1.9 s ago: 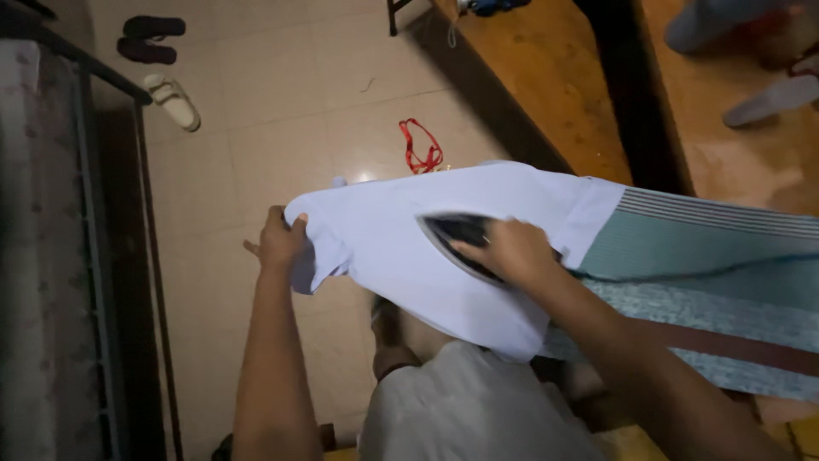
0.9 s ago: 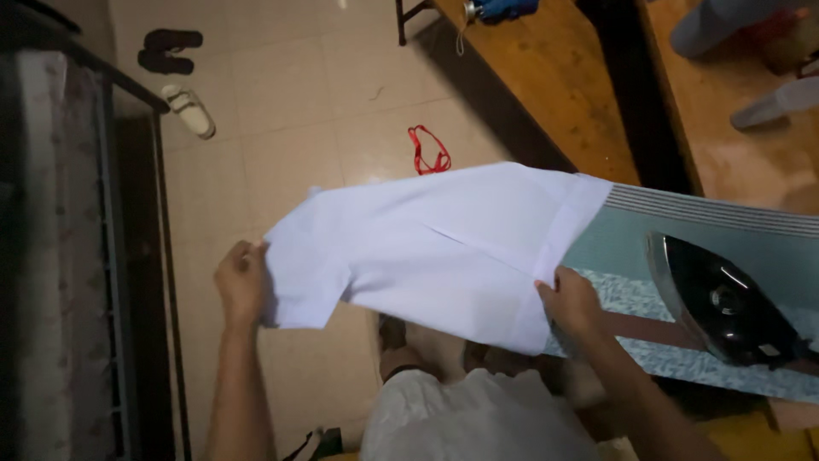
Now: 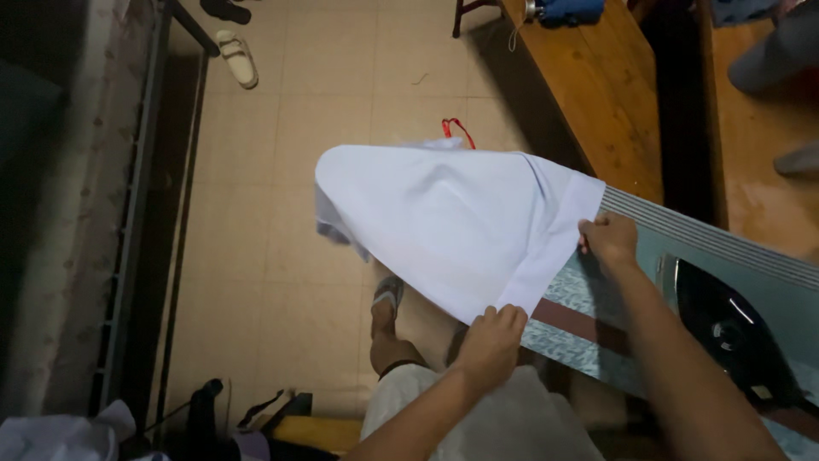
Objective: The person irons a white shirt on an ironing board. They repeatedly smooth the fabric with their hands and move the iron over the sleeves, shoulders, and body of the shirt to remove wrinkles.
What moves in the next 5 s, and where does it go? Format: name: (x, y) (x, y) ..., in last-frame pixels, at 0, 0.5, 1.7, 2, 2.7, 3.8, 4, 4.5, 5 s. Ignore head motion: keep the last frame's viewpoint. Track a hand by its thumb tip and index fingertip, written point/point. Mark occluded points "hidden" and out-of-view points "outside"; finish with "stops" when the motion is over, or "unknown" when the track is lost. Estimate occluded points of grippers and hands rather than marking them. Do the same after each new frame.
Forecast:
white short-sleeved shirt: (458, 224) (458, 233) (452, 232) (452, 240) (454, 238) (455, 233) (455, 233) (467, 238) (429, 226)
black electric iron: (727, 336) (727, 336) (520, 285) (469, 235) (550, 321) (541, 309) (638, 336) (707, 316) (707, 316)
left hand: (514, 347)/(514, 324) (521, 373)/(529, 339) (406, 296)/(407, 297) (407, 302)/(410, 302) (402, 301)/(405, 303) (322, 229)/(312, 229) (319, 174)/(301, 171) (354, 159)/(339, 168) (283, 184)/(283, 183)
right hand: (581, 224)/(588, 233) (606, 253)/(613, 254) (499, 272)/(532, 282) (441, 220)/(477, 232) (533, 312)/(561, 329) (524, 311)/(553, 317) (624, 321)/(653, 326) (584, 288)/(608, 286) (514, 282)/(521, 291)

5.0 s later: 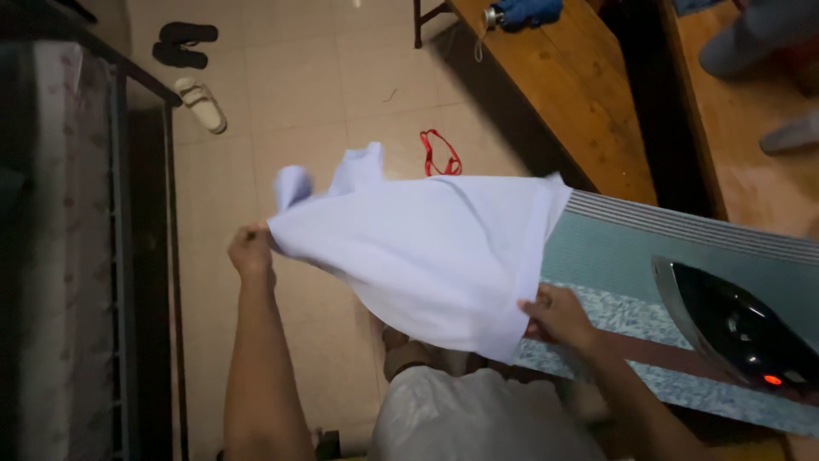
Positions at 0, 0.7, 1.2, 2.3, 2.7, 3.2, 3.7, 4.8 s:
white short-sleeved shirt: (433, 256) (434, 238) (445, 243) (447, 259) (452, 244) (454, 250) (464, 250) (461, 257)
black electric iron: (729, 323) (729, 323) (729, 323) (501, 293) (409, 265) (530, 287) (488, 243) (551, 292)
left hand: (273, 229)/(273, 227) (516, 373)/(515, 347) (522, 367)/(525, 336) (412, 321)/(405, 303) (370, 320)/(354, 305) (331, 251)/(303, 239) (331, 192)/(333, 194) (337, 180)/(326, 176)
right hand: (527, 302)/(534, 309) (550, 205)/(555, 210) (611, 232)/(628, 210) (471, 300)/(511, 290) (370, 263)/(409, 253) (504, 289)/(540, 285) (462, 240)/(501, 232) (529, 292)/(559, 293)

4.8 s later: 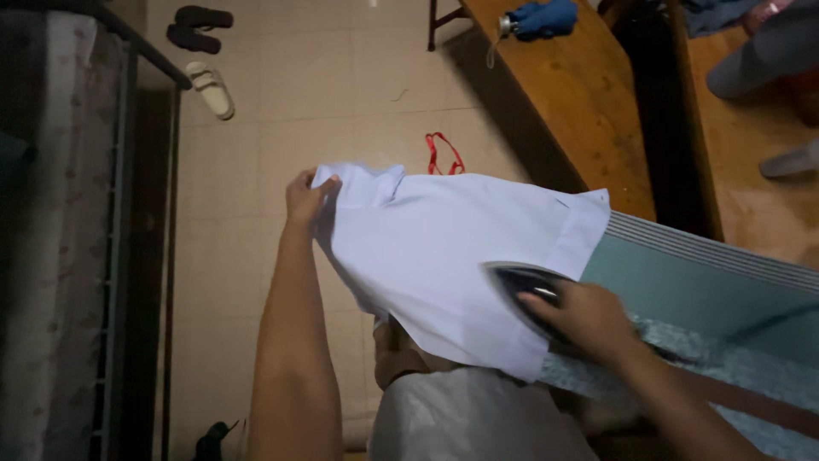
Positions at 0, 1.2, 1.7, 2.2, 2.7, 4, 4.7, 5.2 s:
white short-sleeved shirt: (458, 262) (466, 299) (432, 268) (458, 285) (459, 282) (446, 274) (460, 275) (452, 267)
black electric iron: (548, 302) (762, 360) (762, 360) (762, 360) (762, 360) (762, 360) (688, 370) (551, 337)
left hand: (336, 180)/(326, 174) (392, 201)/(418, 182) (420, 201)/(438, 199) (498, 198)/(504, 197) (516, 228)/(524, 229) (532, 312)/(545, 306) (453, 237)/(450, 204) (417, 211)/(412, 211)
right hand: (526, 301)/(556, 304) (559, 399)/(567, 385) (515, 341)/(530, 328) (565, 400)/(562, 400) (537, 409)/(539, 399) (635, 415)/(656, 403) (662, 357)/(685, 366) (533, 321)/(555, 329)

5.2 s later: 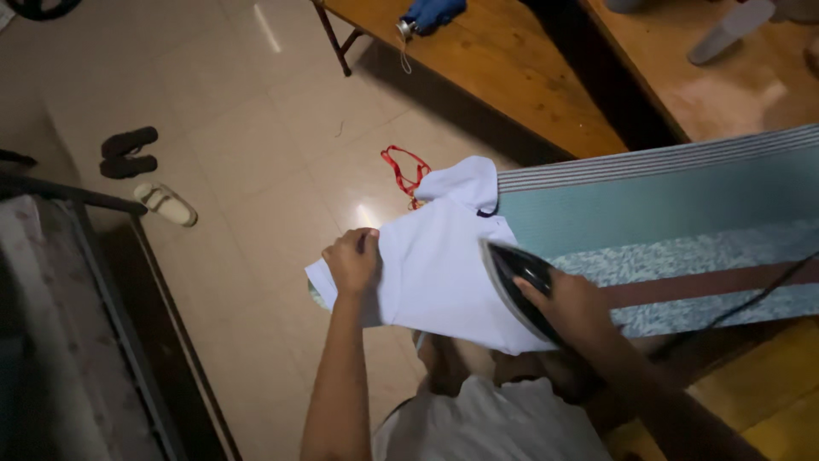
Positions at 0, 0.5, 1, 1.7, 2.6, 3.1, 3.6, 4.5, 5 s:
white short-sleeved shirt: (429, 266) (415, 261) (421, 265) (416, 258) (425, 258) (433, 270) (438, 276) (466, 270) (469, 272)
black electric iron: (532, 292) (441, 231) (502, 273) (467, 283) (439, 313) (574, 293) (708, 246) (732, 248) (732, 248)
left hand: (373, 231)/(370, 233) (373, 221)/(371, 224) (322, 265)/(298, 262) (321, 270)/(323, 272) (315, 273)/(317, 271) (342, 274)/(302, 255) (485, 244)/(503, 232) (379, 192)/(374, 168) (311, 286)/(307, 299)
right hand: (516, 283)/(541, 280) (422, 212)/(453, 220) (492, 254)/(519, 263) (460, 278)/(493, 276) (413, 323)/(447, 313) (558, 273)/(590, 284) (664, 249)/(706, 230) (599, 238)/(595, 237) (580, 215)/(588, 221)

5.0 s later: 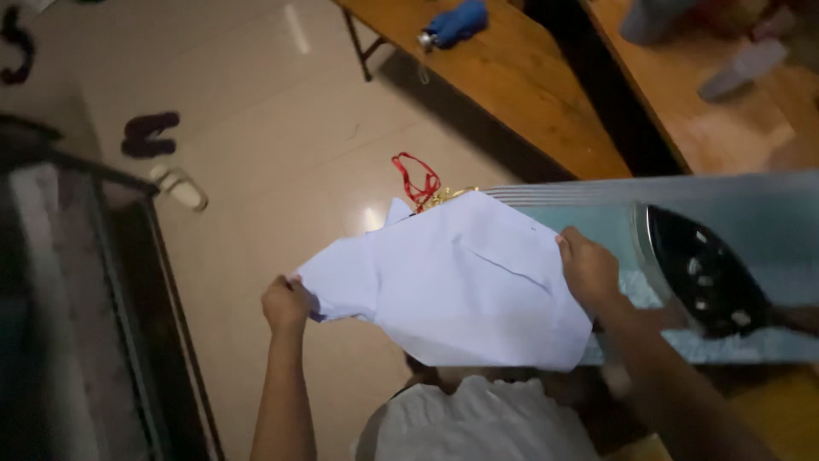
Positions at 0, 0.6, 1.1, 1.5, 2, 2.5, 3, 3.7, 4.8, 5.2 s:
white short-sleeved shirt: (448, 282) (427, 284) (431, 279) (419, 283) (419, 283) (419, 283) (419, 283) (434, 276) (415, 279) (422, 292)
black electric iron: (697, 271) (697, 271) (697, 271) (654, 291) (528, 299) (415, 265) (474, 269) (450, 257) (484, 328) (410, 338)
left hand: (292, 276)/(286, 288) (513, 358)/(498, 329) (550, 344)/(539, 303) (561, 314)/(540, 272) (353, 292)/(321, 278) (361, 292)/(304, 289) (370, 289)/(305, 286) (335, 297)/(291, 306) (310, 298)/(310, 295) (310, 296)/(311, 292)
right hand: (558, 239)/(565, 246) (534, 241)/(542, 223) (580, 235)/(573, 220) (640, 245)/(662, 257) (525, 269)/(547, 260) (412, 234)/(444, 223) (478, 248)/(504, 234) (464, 244)/(485, 222) (499, 309)/(526, 297) (419, 315)/(447, 296)

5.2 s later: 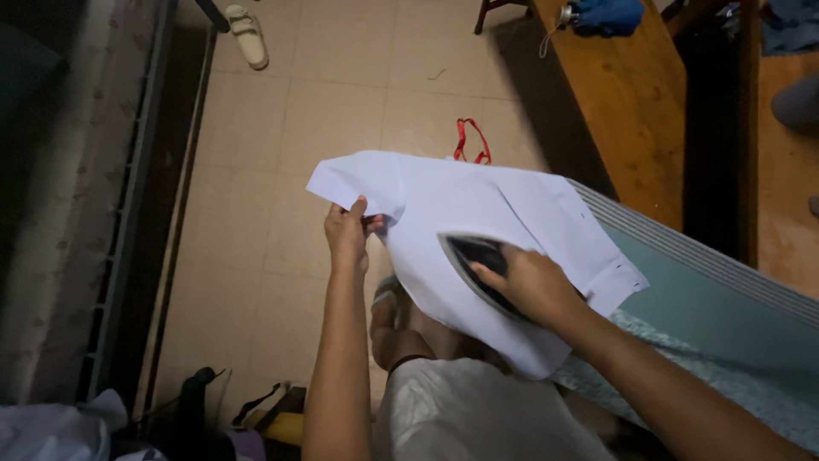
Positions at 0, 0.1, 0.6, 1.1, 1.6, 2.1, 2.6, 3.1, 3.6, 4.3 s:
white short-sleeved shirt: (476, 250) (481, 245) (474, 234) (473, 245) (489, 269) (490, 271) (491, 260) (491, 260) (485, 252) (495, 272)
black electric iron: (494, 278) (479, 263) (495, 309) (613, 319) (642, 289) (577, 347) (692, 345) (644, 323) (667, 331) (718, 362)
left hand: (361, 197)/(362, 194) (354, 200)/(362, 199) (476, 329)/(495, 336) (493, 368)/(497, 358) (497, 431)/(495, 413) (488, 428)/(489, 412) (468, 389)/(460, 379) (581, 330)/(582, 315) (572, 199)/(577, 196) (550, 203)/(546, 197)
right hand: (474, 268)/(505, 265) (450, 252)/(480, 245) (476, 311)/(503, 296) (607, 311)/(634, 310) (640, 317)/(656, 288) (562, 396)/(577, 355) (676, 318)/(703, 327) (628, 301)/(657, 313) (648, 315)/(673, 323) (717, 316)/(730, 348)

